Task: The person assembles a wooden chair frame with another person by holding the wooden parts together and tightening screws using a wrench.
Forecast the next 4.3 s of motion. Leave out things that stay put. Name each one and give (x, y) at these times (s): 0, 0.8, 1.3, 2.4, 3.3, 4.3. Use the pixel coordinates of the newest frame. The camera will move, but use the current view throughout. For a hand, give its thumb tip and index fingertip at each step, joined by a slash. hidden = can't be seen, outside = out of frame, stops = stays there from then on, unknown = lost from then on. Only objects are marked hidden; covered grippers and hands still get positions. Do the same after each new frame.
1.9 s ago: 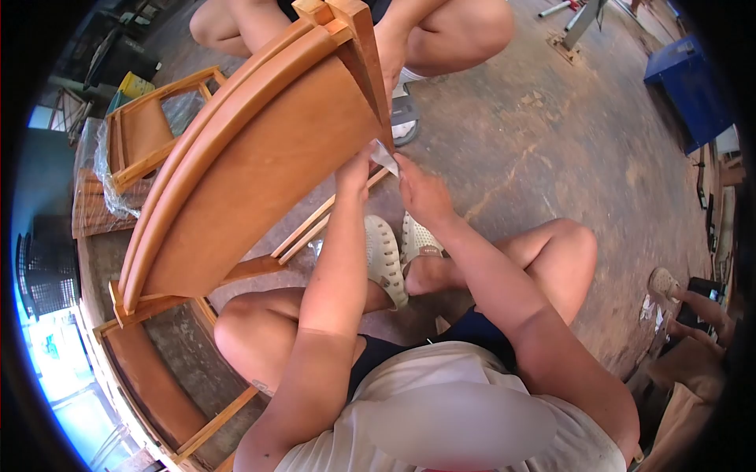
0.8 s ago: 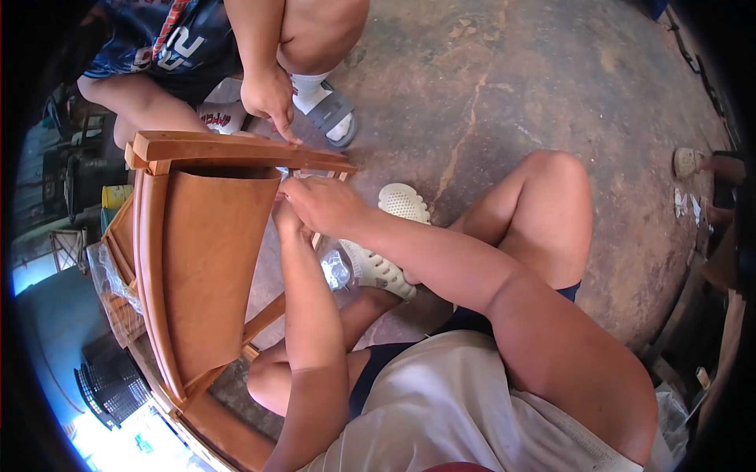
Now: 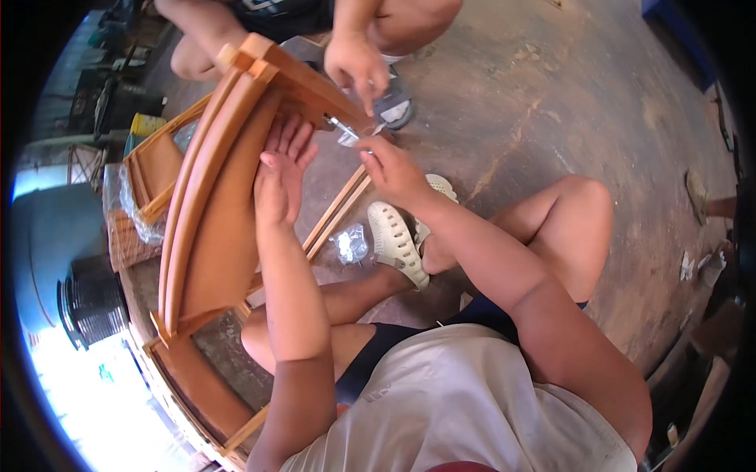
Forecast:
wooden chair frame with curved tan backrest: (230, 201) (209, 207) (199, 221) stops
small silver wrench: (361, 144) (364, 155) (346, 153) (350, 152) (347, 144) (369, 160)
white wrapping scrap: (348, 138) (351, 137) (340, 136) (341, 137) (338, 135) (335, 159)
left hand: (267, 159)/(289, 116) (179, 144)/(200, 118) (171, 143)/(195, 118) (173, 138)/(198, 118) (177, 137)/(196, 118) (181, 135)/(202, 116)
right hand: (365, 157)/(362, 147) (367, 155)/(361, 145) (358, 156)/(353, 146) (372, 161)/(365, 150) (370, 159)/(364, 148) (393, 172)/(385, 162)

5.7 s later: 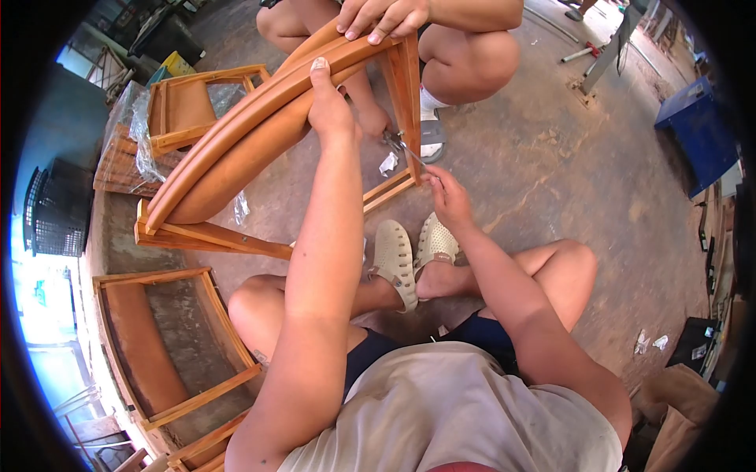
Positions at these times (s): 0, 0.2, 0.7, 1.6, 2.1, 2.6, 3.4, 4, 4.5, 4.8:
wooden chair frame with curved tan backrest: (250, 153) (248, 154) (243, 156) (239, 154) (241, 154) (243, 153) (238, 154) (234, 155) (243, 154) (244, 154)
small silver wrench: (417, 160) (412, 147) (411, 144) (409, 146) (410, 149) (415, 149) (407, 157) (405, 154) (419, 173) (416, 154)
left hand: (319, 61)/(322, 62) (320, 60)/(323, 62) (318, 59)/(343, 68) (320, 63)/(321, 63) (320, 62)/(322, 63) (318, 61)/(322, 61) (317, 57)/(330, 62) (318, 60)/(326, 61) stops
right hand: (433, 179)/(430, 169) (427, 164)/(424, 154) (430, 165)/(425, 155) (430, 169)/(426, 159) (430, 169)/(426, 158) (432, 169)/(429, 160) (400, 162)/(404, 135) (400, 162)/(402, 136) (415, 173)/(409, 164) (431, 177)/(427, 165)

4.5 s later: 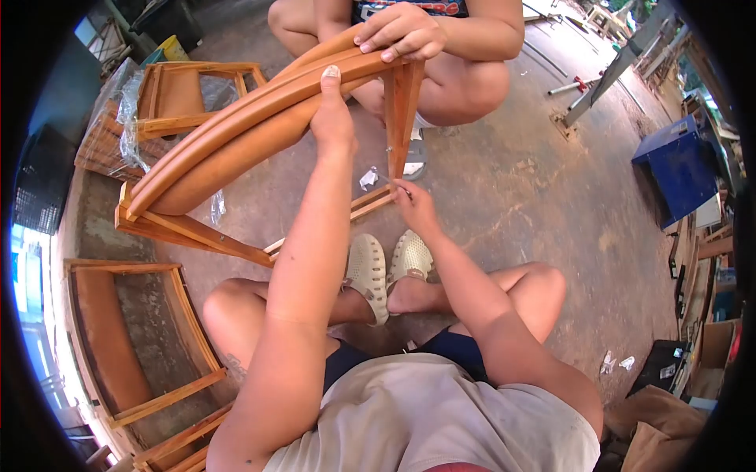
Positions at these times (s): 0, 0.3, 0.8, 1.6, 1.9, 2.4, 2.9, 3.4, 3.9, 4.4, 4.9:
wooden chair frame with curved tan backrest: (242, 151) (244, 150) (267, 148) (320, 120) (320, 120) (341, 116) (339, 127) (336, 131) (332, 140) (334, 156) (323, 146)
small silver wrench: (404, 190) (402, 172) (406, 183) (422, 188) (415, 176) (405, 155) (406, 154) (409, 154) (411, 173) (414, 195) (412, 182)
left hand: (330, 68)/(328, 69) (332, 69)/(330, 70) (334, 68)/(329, 69) (382, 154)/(380, 131) (386, 155)/(389, 134) (393, 157)/(402, 132) (371, 117)/(406, 118) (368, 116)/(402, 123) (368, 111)/(401, 121) (381, 104)/(410, 115) (365, 118)/(399, 126)
right hand: (400, 190)/(395, 181) (415, 196)/(411, 183) (413, 197)/(412, 182) (428, 193)/(422, 190) (413, 180)/(417, 178) (397, 172)/(408, 164) (401, 173)/(410, 165) (399, 173)/(409, 163) (417, 182)/(422, 185) (416, 215)/(414, 209) (420, 203)/(418, 195)

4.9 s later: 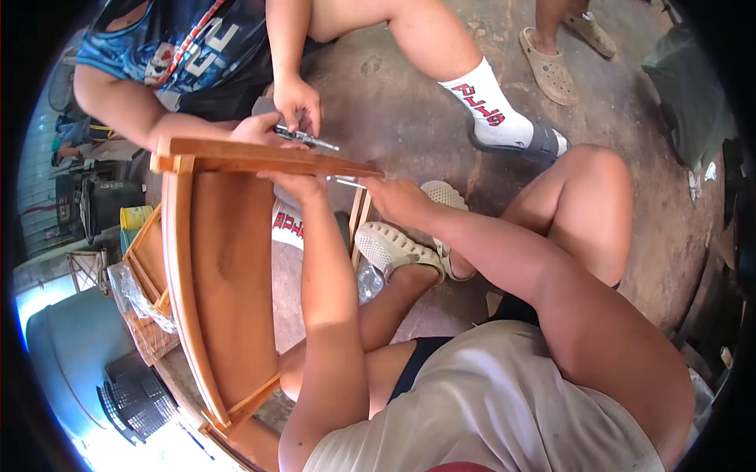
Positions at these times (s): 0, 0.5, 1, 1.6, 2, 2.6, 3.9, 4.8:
wooden chair frame with curved tan backrest: (230, 277) (225, 265) (229, 268) (208, 310) (206, 333) (194, 378) (230, 382) (232, 377)
small silver wrench: (351, 183) (346, 181) (340, 181) (327, 180) (333, 180) (332, 181) (342, 183) (345, 186)
left hand: (254, 180)/(289, 148) (260, 192)/(290, 147) (265, 190)/(281, 147) (268, 163)/(262, 143) (277, 161)/(266, 142) (276, 176)/(273, 143) (212, 302)/(211, 214) (182, 265)/(190, 222)
right hand: (375, 196)/(369, 187) (368, 191)/(360, 180) (367, 194)/(359, 184) (350, 189)/(340, 182) (355, 189)/(346, 179) (358, 189)/(349, 178) (365, 190)/(362, 189) (368, 193)/(370, 193)

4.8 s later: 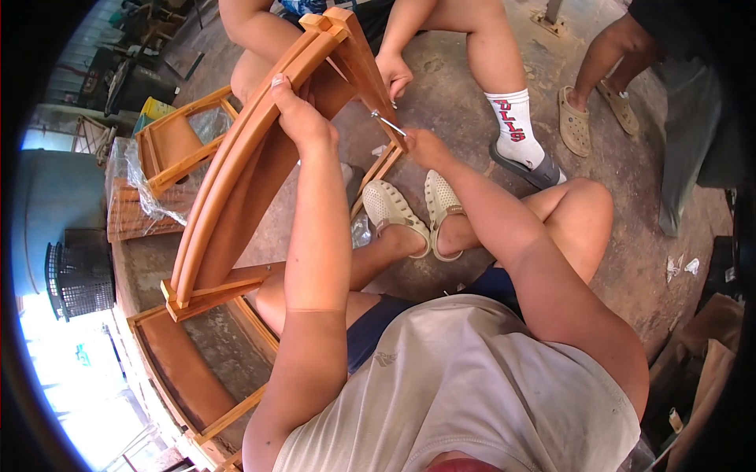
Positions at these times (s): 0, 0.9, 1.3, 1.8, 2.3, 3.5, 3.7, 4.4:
wooden chair frame with curved tan backrest: (250, 183) (249, 181) (247, 184) (247, 174) (243, 166) (263, 138) (256, 145) (250, 169)
small silver wrench: (391, 125) (390, 122) (381, 114) (372, 105) hidden (361, 119) (364, 122) (386, 126)
right hand: (407, 137)/(406, 140) (408, 133)/(408, 134) (395, 115)/(395, 113) (369, 103)/(368, 102) (341, 98)/(346, 95) (360, 154)/(361, 151) (369, 150)/(370, 148) (411, 160)/(408, 154)

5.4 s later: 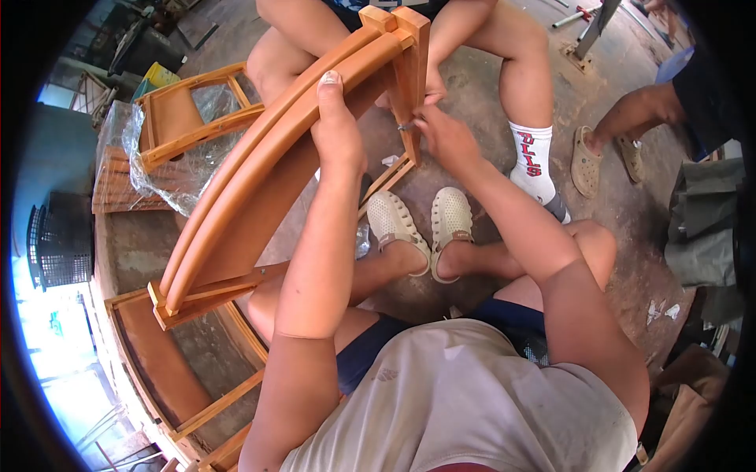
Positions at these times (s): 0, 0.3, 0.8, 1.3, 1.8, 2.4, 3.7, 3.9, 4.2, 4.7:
wooden chair frame with curved tan backrest: (269, 183) (266, 188) (258, 182) (269, 163) (265, 185) (264, 187) (255, 178) (283, 164) stops
small silver wrench: (410, 124) (401, 122) (388, 119) (397, 139) (415, 138) hidden (441, 194) (428, 181) (405, 159) (410, 146)
left hand: (329, 75)/(332, 64) (329, 73)/(335, 65) (332, 73)/(345, 64) (327, 73)/(332, 67) (334, 73)/(335, 65) (330, 72)/(333, 63) (366, 139)/(363, 135) (385, 145)/(386, 142) (399, 154)/(396, 153) (403, 135)/(399, 128)
right hand: (426, 128)/(422, 119) (387, 108)/(388, 99) (373, 113)/(376, 110) (405, 161)/(407, 154) (456, 174)/(451, 170) (446, 173)/(450, 174) (435, 193)/(433, 189) (417, 181)/(417, 171) (413, 174)/(410, 168) (427, 164)/(423, 154)

